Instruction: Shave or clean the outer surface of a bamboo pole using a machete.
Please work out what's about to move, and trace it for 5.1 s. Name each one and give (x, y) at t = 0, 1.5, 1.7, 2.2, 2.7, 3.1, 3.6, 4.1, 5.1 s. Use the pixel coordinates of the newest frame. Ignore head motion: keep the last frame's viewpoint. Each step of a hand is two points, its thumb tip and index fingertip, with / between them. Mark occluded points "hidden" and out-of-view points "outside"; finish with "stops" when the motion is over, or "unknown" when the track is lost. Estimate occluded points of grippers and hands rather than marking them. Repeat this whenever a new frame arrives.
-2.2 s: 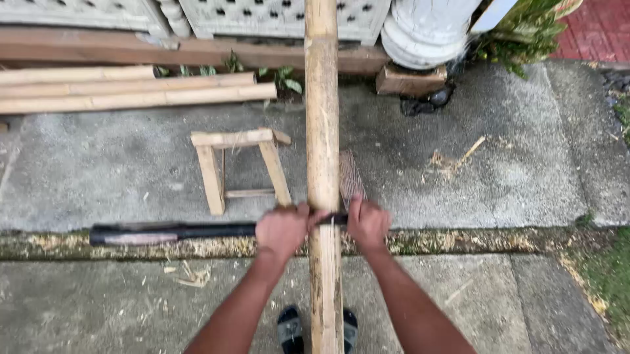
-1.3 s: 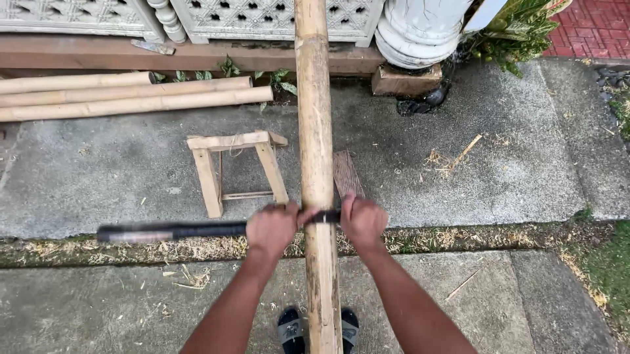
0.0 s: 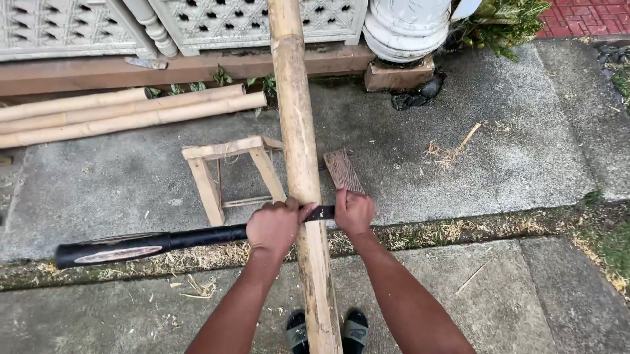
machete with long black handle: (224, 234) (212, 247) (214, 271) (216, 302) (216, 263) (225, 295) (229, 305) (240, 287) (246, 268)
long thick bamboo pole: (301, 172) (301, 172) (301, 172) (301, 172) (301, 172) (301, 172) (301, 172) (301, 172) (296, 186)
left hand: (313, 207)/(288, 214) (309, 223)/(284, 229) (312, 241)/(289, 239) (300, 267)/(282, 272) (303, 238)/(279, 243) (307, 270)/(281, 276) (314, 282)/(289, 287) (301, 328)/(299, 324) (306, 350)/(332, 322)
right hand: (341, 188)/(342, 206) (334, 201)/(334, 219) (336, 221)/(337, 237) (337, 240)/(339, 261) (335, 213)/(334, 232) (342, 242)/(342, 260) (343, 252)/(342, 270) (357, 258)/(358, 285) (386, 276)/(381, 310)

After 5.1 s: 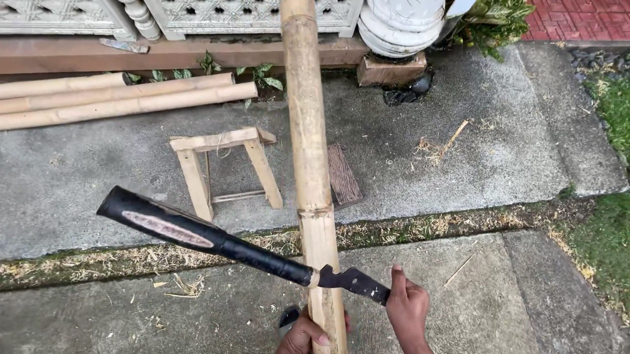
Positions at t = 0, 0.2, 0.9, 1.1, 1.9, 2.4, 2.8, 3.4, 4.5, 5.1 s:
machete with long black handle: (256, 258) (259, 246) (241, 270) (245, 253) (246, 298) (249, 312) (235, 255) (233, 248) (235, 268) (238, 305)
left hand: (322, 340)/(344, 313) (319, 336)/(342, 307) (302, 253)/(266, 272) (296, 240)/(267, 259) (294, 286)/(268, 298) (300, 303)/(271, 312) (294, 249)/(264, 271) (293, 239)/(262, 262) (299, 252)/(266, 274) (301, 289)/(270, 313)
right hand: (398, 268)/(393, 300) (392, 253)/(389, 286) (350, 214)/(355, 237) (348, 206)/(353, 233) (349, 255)/(355, 278) (355, 273)/(359, 294) (347, 218)/(353, 244) (347, 205)/(349, 229) (352, 223)/(354, 245) (357, 254)/(358, 278)

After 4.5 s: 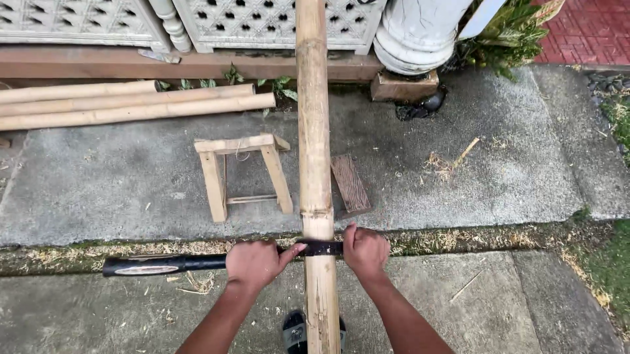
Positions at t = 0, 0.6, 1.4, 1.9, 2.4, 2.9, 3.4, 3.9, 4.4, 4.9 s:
machete with long black handle: (238, 259) (239, 295) (243, 320) (238, 301) (241, 302) (248, 328) (248, 331) (247, 294) outside outside
left hand: (300, 246)/(267, 265) (300, 283)/(269, 304) (307, 306)/(270, 322) (306, 282)/(270, 304) (309, 291)/(276, 313) (313, 317)/(279, 338) (317, 325)/(282, 338) (311, 281)/(279, 302) (319, 333)/(285, 352) (318, 352)/outside
right hand: (353, 221)/(353, 243) (357, 252)/(357, 276) (358, 280)/(358, 303) (357, 255)/(357, 279) (359, 258)/(359, 280) (360, 284)/(364, 306) (359, 290)/(362, 310) (359, 245)/(360, 268) (360, 299)/(365, 321) (360, 317)/(362, 333)

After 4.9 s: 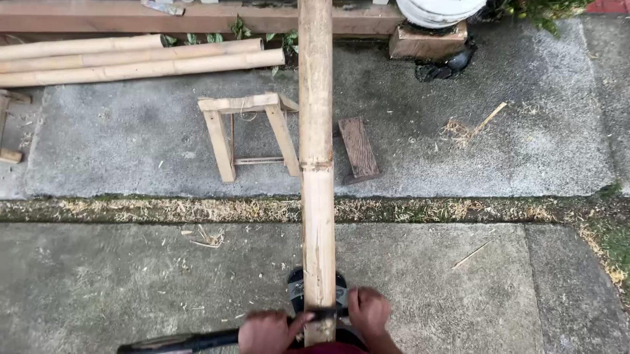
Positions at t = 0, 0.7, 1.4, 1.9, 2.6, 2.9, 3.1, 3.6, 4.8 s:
machete with long black handle: (246, 334) (240, 310) (237, 316) (246, 326) (250, 302) (246, 248) (244, 222) (245, 248) (251, 321)
left hand: (307, 317)/(276, 330) (310, 308)/(277, 318) (299, 300)/(270, 311) (303, 316)/(269, 330) (292, 296)/(264, 303) (290, 239)/(262, 256) (288, 220)/(258, 237) (286, 239)/(259, 258) (297, 317)/(267, 323)
right hand: (354, 286)/(356, 302) (350, 272)/(351, 287) (351, 269)/(352, 285) (355, 294)/(355, 307) (347, 276)/(351, 298) (342, 207)/(348, 230) (337, 188)/(344, 214) (340, 210)/(347, 236) (351, 292)/(355, 309)

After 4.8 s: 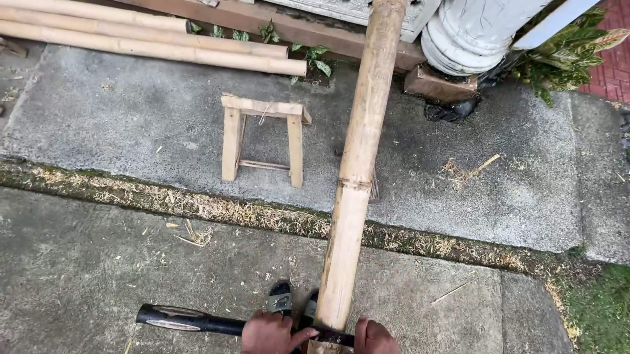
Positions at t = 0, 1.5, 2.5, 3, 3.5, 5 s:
machete with long black handle: (261, 329) (266, 273) (261, 307) (258, 314) (262, 303) (266, 333)
left hand: (314, 331)/(278, 334) (315, 278)/(279, 286) (314, 307)/(282, 309) (315, 312)/(282, 317) (322, 309)/(285, 314) (304, 331)/(276, 332)
right hand: (363, 312)/(362, 330) (370, 259)/(368, 281) (366, 284)/(367, 302) (366, 284)/(364, 302) (369, 284)/(367, 306) (355, 312)/(359, 326)

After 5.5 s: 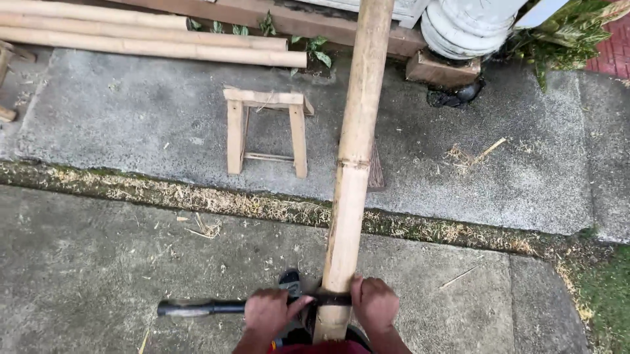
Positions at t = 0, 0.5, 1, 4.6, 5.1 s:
machete with long black handle: (268, 306) (288, 214) (277, 299) (446, 300) (446, 291)
long thick bamboo pole: (353, 165) (353, 165) (353, 165) (353, 150) (352, 153)
left hand: (309, 300)/(280, 308) (323, 210)/(297, 224) (305, 296)/(284, 304) (359, 268)/(347, 252) (356, 272)/(344, 256)
right hand: (357, 276)/(361, 296) (373, 181)/(379, 205) (351, 278)/(360, 294) (419, 314)/(422, 326) (421, 304)/(424, 318)

